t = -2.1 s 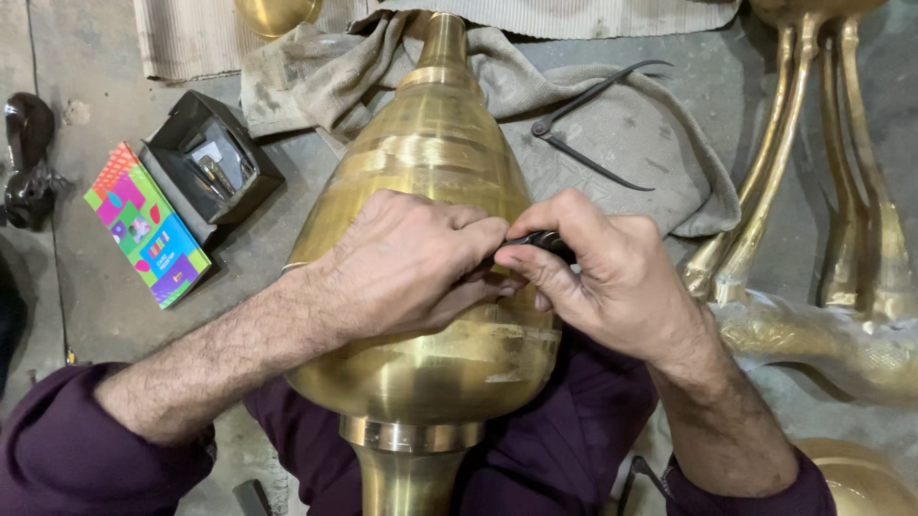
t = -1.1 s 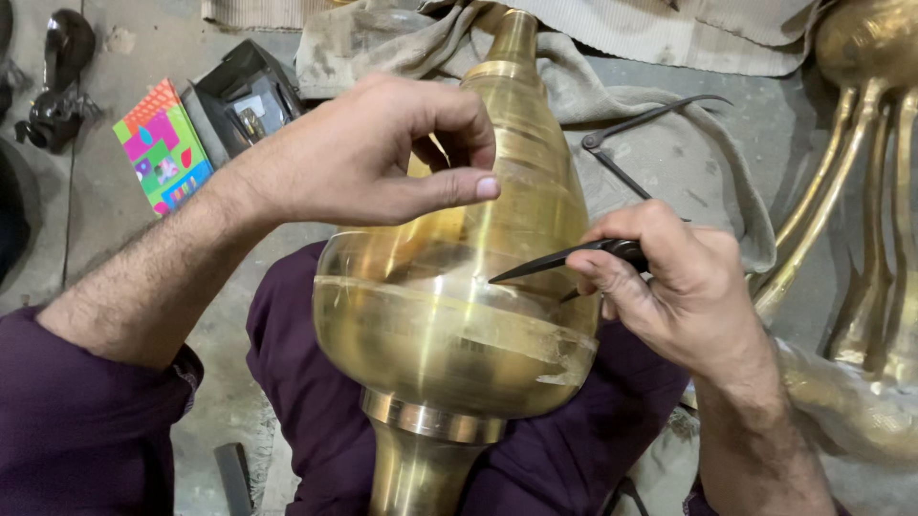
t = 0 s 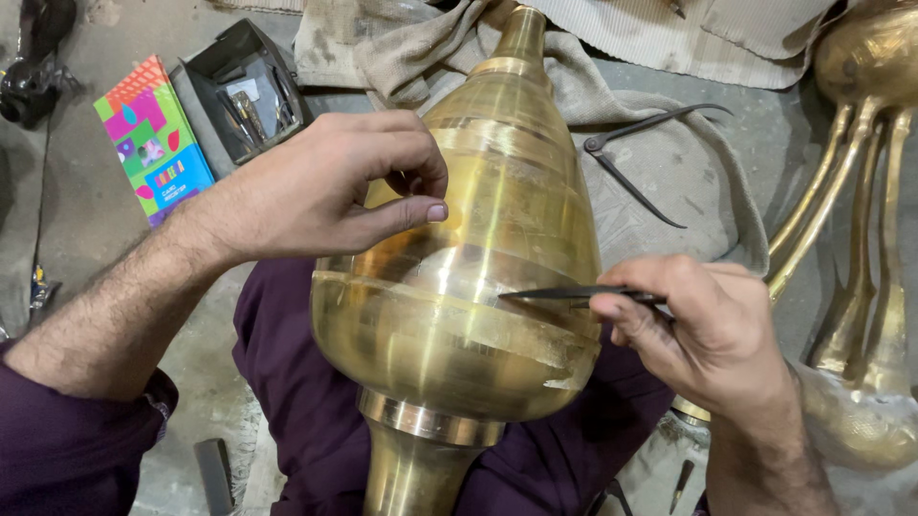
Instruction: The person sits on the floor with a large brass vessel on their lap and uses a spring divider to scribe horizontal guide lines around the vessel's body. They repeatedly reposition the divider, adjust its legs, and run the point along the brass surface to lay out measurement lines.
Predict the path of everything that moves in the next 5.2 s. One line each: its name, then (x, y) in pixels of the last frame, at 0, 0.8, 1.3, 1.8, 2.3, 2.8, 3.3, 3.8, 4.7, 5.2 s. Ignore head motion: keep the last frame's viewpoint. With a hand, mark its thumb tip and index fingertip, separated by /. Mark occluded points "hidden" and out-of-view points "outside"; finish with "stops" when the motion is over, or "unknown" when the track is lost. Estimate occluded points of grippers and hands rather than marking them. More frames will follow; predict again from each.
small dark metal divider: (588, 294) (654, 314) (463, 183) (409, 143) (230, 158) (258, 172) (252, 171) (249, 172) (292, 161) (292, 166)
left hand: (442, 216)/(434, 195) (381, 216)/(378, 187) (395, 266)/(430, 212) (382, 216)/(412, 186) (265, 220)/(278, 190) (292, 221)/(309, 203) (282, 218)/(300, 199) (281, 219)/(298, 198) (309, 224)/(318, 186) (307, 221)/(316, 208)
right hand: (592, 307)/(611, 287) (661, 326)/(666, 318) (481, 199)/(474, 137) (398, 145)/(389, 103) (199, 170)/(162, 121) (231, 183)/(207, 155) (229, 183)/(210, 153) (228, 185)/(202, 154) (277, 174)/(241, 122) (218, 119)/(260, 169)

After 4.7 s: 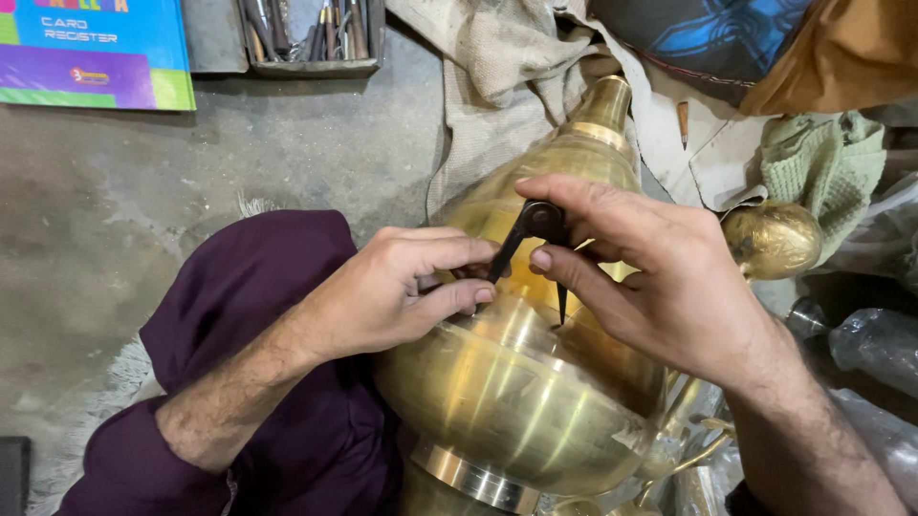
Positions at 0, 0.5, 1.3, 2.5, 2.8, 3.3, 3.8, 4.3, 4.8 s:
small dark metal divider: (531, 238) (542, 252) (536, 224) (536, 223) (533, 223) (618, 247) (650, 260) (643, 274) (643, 276)
left hand: (486, 296)/(502, 252) (491, 295)/(494, 277) (500, 291)/(503, 272) (499, 291)/(502, 274) (499, 290)/(497, 275) (545, 305)/(552, 279) (577, 316)/(583, 294) (586, 321)/(595, 295) (586, 321)/(601, 292)
right hand: (541, 264)/(528, 185) (540, 192)/(504, 239) (507, 172)/(516, 241) (502, 174)/(519, 245) (497, 175)/(515, 246) (609, 188)/(586, 248) (654, 197)/(623, 242) (671, 208)/(637, 258) (680, 213)/(641, 262)

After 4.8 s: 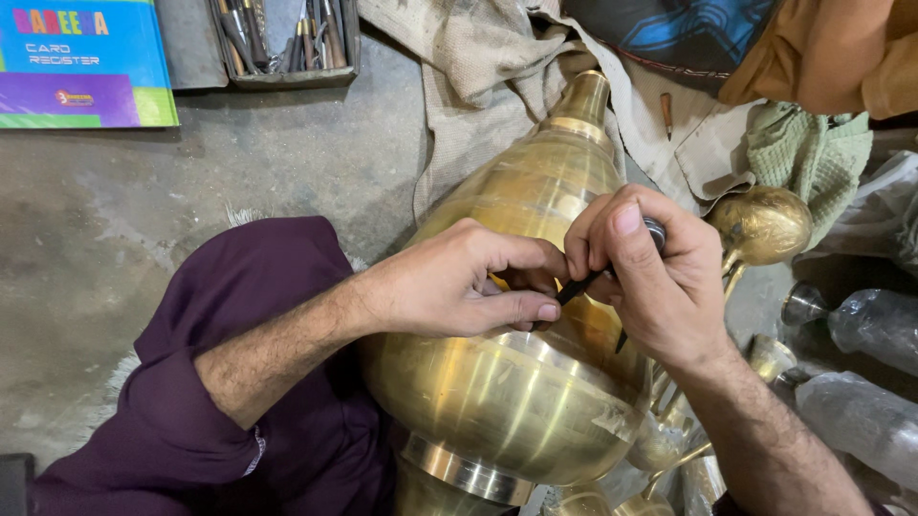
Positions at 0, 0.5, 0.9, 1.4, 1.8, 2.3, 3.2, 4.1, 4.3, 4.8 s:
small dark metal divider: (602, 269) (616, 286) (624, 296) (545, 299) (473, 285) (463, 292) (636, 308) (641, 299) (650, 293) (634, 306)
left hand: (551, 314)/(568, 286) (560, 328)/(577, 302) (563, 333)/(582, 303) (534, 317)/(564, 323) (510, 311)/(587, 296) (481, 298)/(580, 276) (555, 326)/(567, 304) (574, 335)/(579, 310) stops
right hand: (629, 209)/(601, 256) (652, 243)/(617, 273) (667, 258)/(623, 282) (549, 310)/(539, 299) (484, 298)/(491, 269) (468, 298)/(478, 273) (632, 315)/(625, 296) (659, 319)/(626, 289) (664, 287)/(626, 280) (686, 250)/(640, 305)

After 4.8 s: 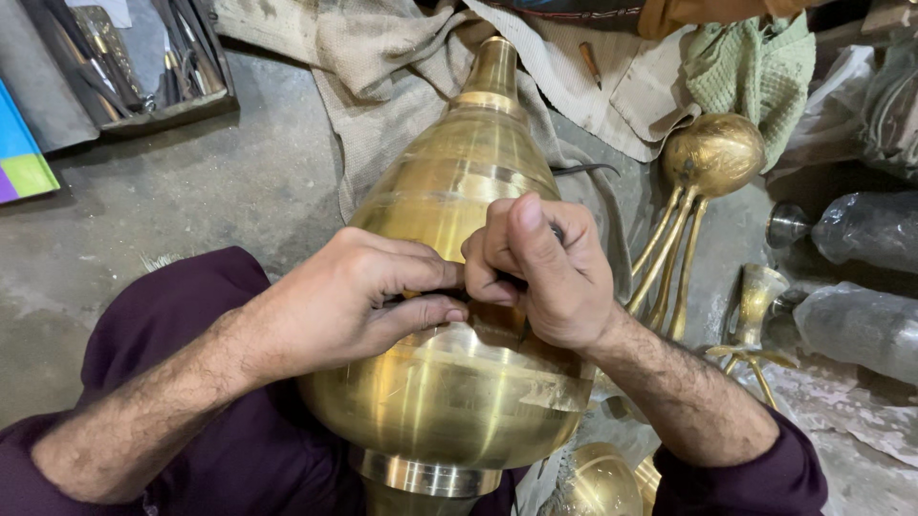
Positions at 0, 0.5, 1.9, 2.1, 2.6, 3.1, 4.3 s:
small dark metal divider: (514, 275) (524, 251) (523, 258) (500, 304) (418, 264) (415, 261) (706, 303)
left hand: (459, 323)/(469, 298) (456, 323)/(459, 300) (446, 323)/(470, 309) (433, 323)/(456, 310) (428, 295)/(456, 296) (424, 283)/(460, 293) (669, 349)/(675, 309)
right hand: (534, 208)/(524, 273) (509, 200)/(513, 271) (489, 231)/(481, 286) (484, 326)/(450, 303) (355, 287)/(358, 256) (342, 280)/(356, 253) (708, 311)/(735, 269)

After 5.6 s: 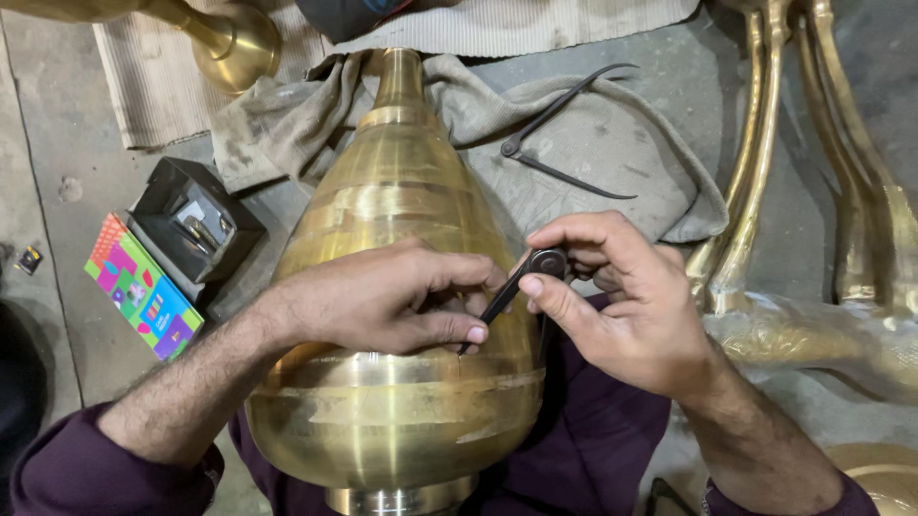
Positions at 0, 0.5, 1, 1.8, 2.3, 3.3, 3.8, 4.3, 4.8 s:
small dark metal divider: (528, 277) (528, 280) (528, 283) (539, 304) (537, 294) (532, 310) stops
left hand: (483, 342)/(505, 305) (489, 344)/(513, 299) (481, 348)/(503, 305) (485, 347)/(496, 316) (491, 339)/(507, 305) (486, 357)/(503, 324) stops
right hand: (532, 288)/(539, 239) (532, 289)/(540, 241) (531, 297)/(539, 251) (530, 304)/(554, 258) (532, 297)/(554, 251) (524, 317)/(555, 278) (528, 309)/(551, 267) (530, 314)/(550, 270) (531, 320)/(551, 277)

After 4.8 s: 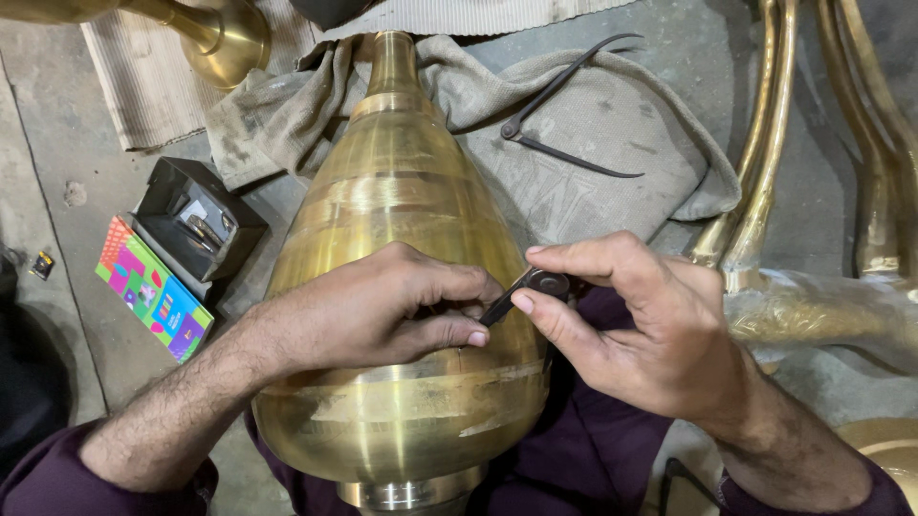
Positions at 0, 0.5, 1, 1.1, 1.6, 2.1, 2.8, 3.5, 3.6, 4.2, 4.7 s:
small dark metal divider: (531, 291) (532, 292) (530, 292) (530, 292) (529, 296) (529, 296) (524, 291) (530, 276) (531, 276) (531, 276) (519, 327)
left hand: (484, 348)/(504, 307) (485, 349)/(504, 309) (482, 349)/(502, 313) (480, 350)/(500, 313) (480, 353)/(506, 315) (481, 350)/(506, 313) (458, 313)/(472, 288) (485, 327)/(502, 292) (484, 327)/(499, 295) (485, 325)/(502, 290) (466, 366)/(483, 334)
right hand: (526, 308)/(545, 262) (529, 310)/(547, 264) (525, 309)/(547, 262) (525, 311)/(547, 264) (522, 315)/(552, 268) (525, 311)/(555, 267) (521, 300)/(551, 256) (523, 281)/(544, 233) (522, 279)/(543, 232) (527, 283)/(547, 233) (492, 469)/(485, 262)

